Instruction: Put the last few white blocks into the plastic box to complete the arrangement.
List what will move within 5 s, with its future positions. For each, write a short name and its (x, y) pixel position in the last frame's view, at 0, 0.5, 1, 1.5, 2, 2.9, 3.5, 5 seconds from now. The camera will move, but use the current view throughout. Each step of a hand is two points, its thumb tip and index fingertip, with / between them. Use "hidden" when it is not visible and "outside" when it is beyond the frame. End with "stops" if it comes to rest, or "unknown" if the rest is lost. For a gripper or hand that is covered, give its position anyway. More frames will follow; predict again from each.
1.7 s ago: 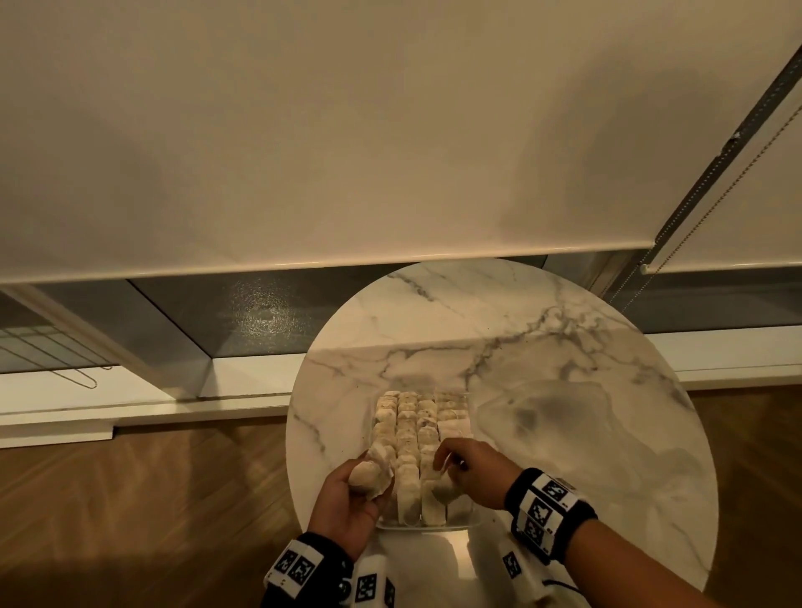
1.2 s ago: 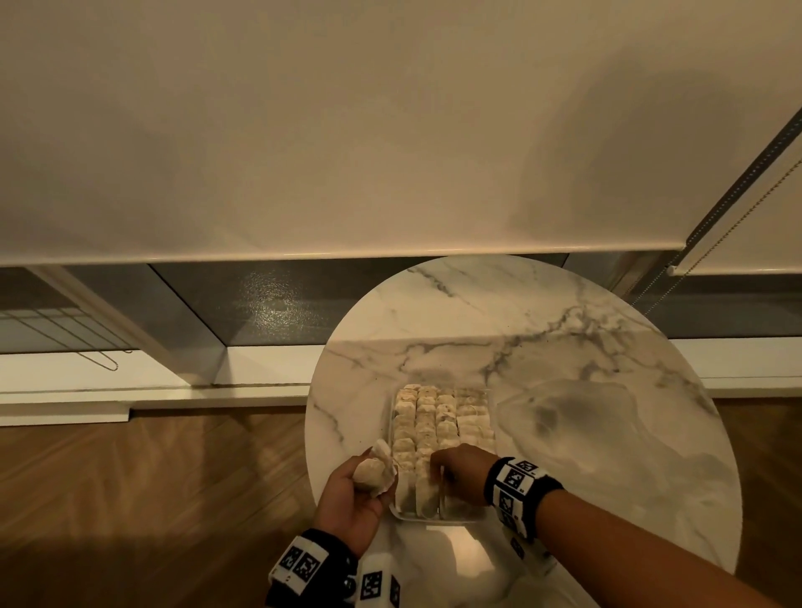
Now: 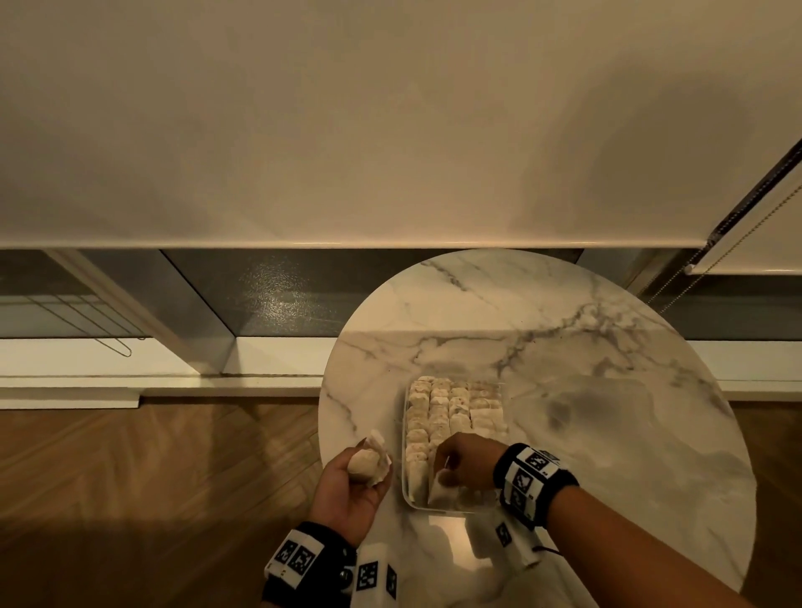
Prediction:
white block: (378, 451) (366, 449) (416, 451) (453, 457) (485, 426) (494, 494) (495, 485) (495, 485)
white block: (363, 464) (350, 463) (393, 460) (436, 474) (429, 467) (417, 453) (427, 445) hidden
left hand: (369, 449)/(378, 442) (360, 450)/(366, 441) (404, 446)/(423, 439) (442, 465)/(455, 437) (438, 466)/(449, 453) (423, 450)/(427, 448) (425, 444)/(431, 437) (417, 488)/(405, 474)
right hand: (441, 477)/(437, 474) (456, 452)/(448, 449) (446, 446)/(450, 458) (458, 450)/(466, 458) (493, 417)/(494, 417) (502, 493)/(487, 483) (445, 443)/(445, 431) (411, 471)/(411, 466)

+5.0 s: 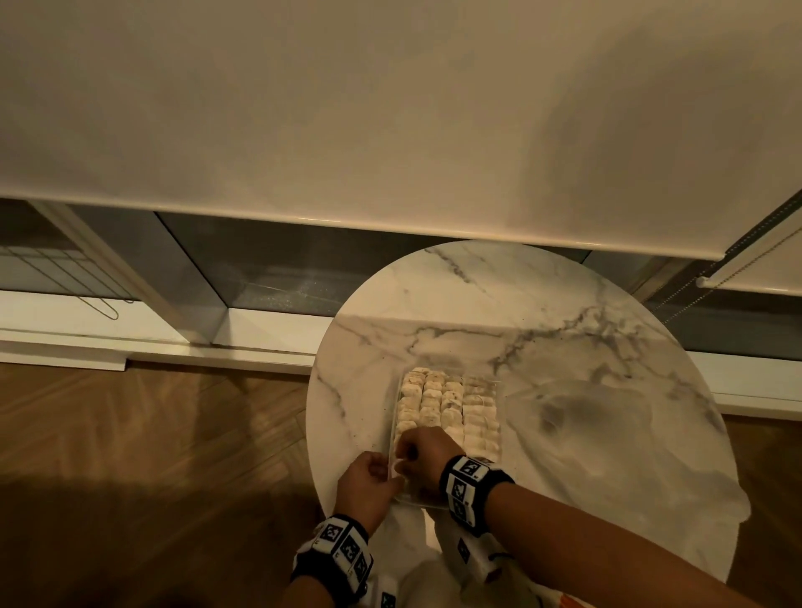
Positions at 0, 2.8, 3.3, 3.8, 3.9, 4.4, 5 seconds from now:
white block: hidden hidden hidden hidden hidden (731, 536) (695, 564)
translucent plastic bag: (620, 451) (707, 479) (691, 489) (647, 476) (640, 474) (605, 437) (601, 431)
left hand: (403, 480)/(391, 466) (757, 533)/(729, 538) (649, 460)/(634, 461) (590, 454)/(578, 441) (583, 447)/(571, 432) (577, 424)/(546, 397) (693, 573)/(735, 549)

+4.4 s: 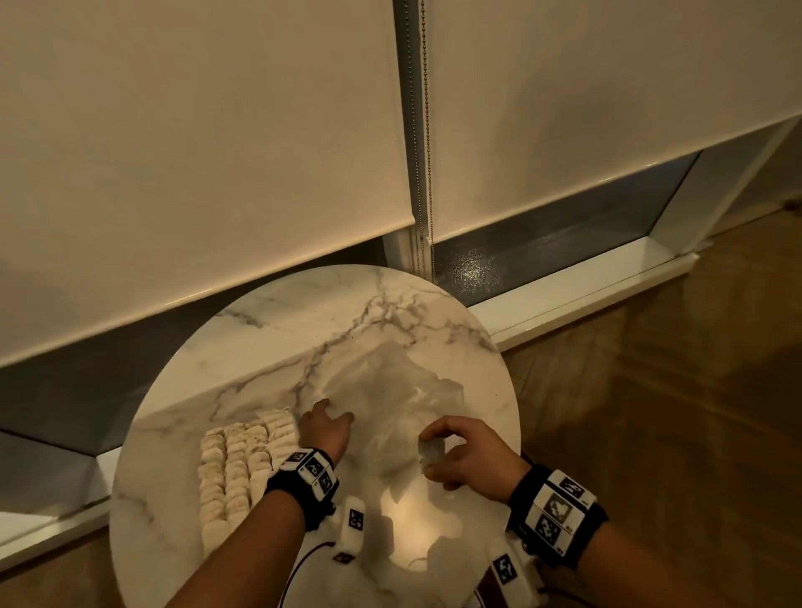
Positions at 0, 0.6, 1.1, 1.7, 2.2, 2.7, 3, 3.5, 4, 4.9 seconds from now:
white block: (431, 450) (364, 499) (281, 503) (247, 500) (226, 500) (247, 489) (254, 496) (261, 504) (261, 524) (276, 515)
left hand: (350, 412)/(328, 401) (369, 507)/(382, 470) (289, 507)/(290, 509) (233, 516)/(230, 496) (215, 505)/(218, 474) (226, 494)/(228, 487) (225, 511)/(224, 498) (224, 554)/(234, 543) (224, 553)/(236, 541) (261, 548)/(274, 524)
right hand: (425, 474)/(420, 442) (361, 517)/(357, 436) (274, 490)/(276, 491) (250, 477)/(250, 483) (225, 509)/(226, 486) (233, 498)/(241, 490) (241, 487)/(250, 497) (260, 495)/(253, 503) (268, 512)/(258, 514) (269, 517)/(266, 505)

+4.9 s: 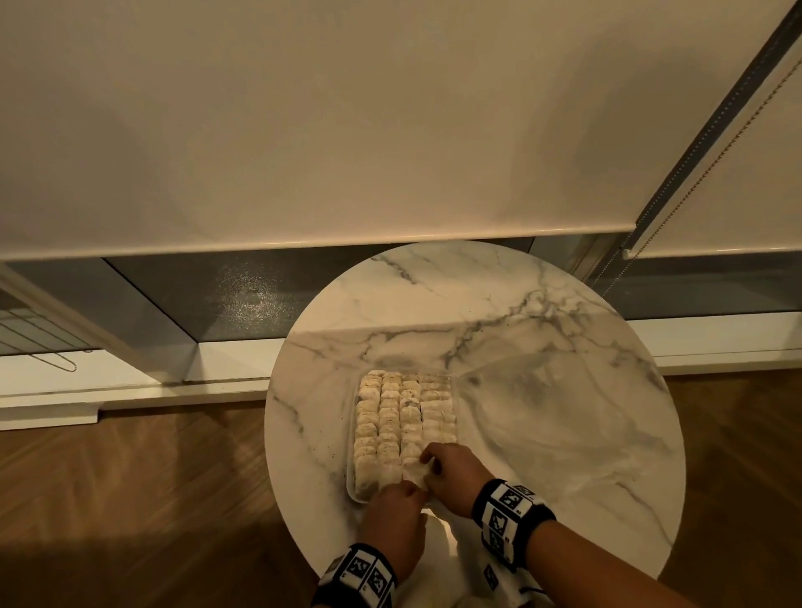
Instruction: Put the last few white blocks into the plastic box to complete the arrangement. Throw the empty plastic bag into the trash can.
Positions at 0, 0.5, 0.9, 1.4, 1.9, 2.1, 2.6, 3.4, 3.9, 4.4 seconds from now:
translucent plastic bag: (549, 414) (549, 414) (549, 414) (573, 445) (611, 451) (609, 459) (594, 467) (681, 473) outside (646, 514)
left hand: (423, 503)/(431, 483) (423, 495)/(432, 482) (490, 477)/(494, 460) (519, 440)/(512, 404) (623, 535)/(583, 475) (576, 494)/(566, 479) (578, 482)/(584, 482) (659, 494)/(660, 491) (789, 545)/(789, 534) (686, 476)/(667, 460)
right hand: (431, 476)/(422, 461) (506, 428)/(501, 419) (568, 490)/(589, 425) (615, 494)/(593, 478) (597, 487)/(589, 478) (600, 484)/(595, 474) (589, 498)/(582, 466) (719, 489)/(733, 454) (759, 566)/(768, 546) (643, 540)/(653, 535)

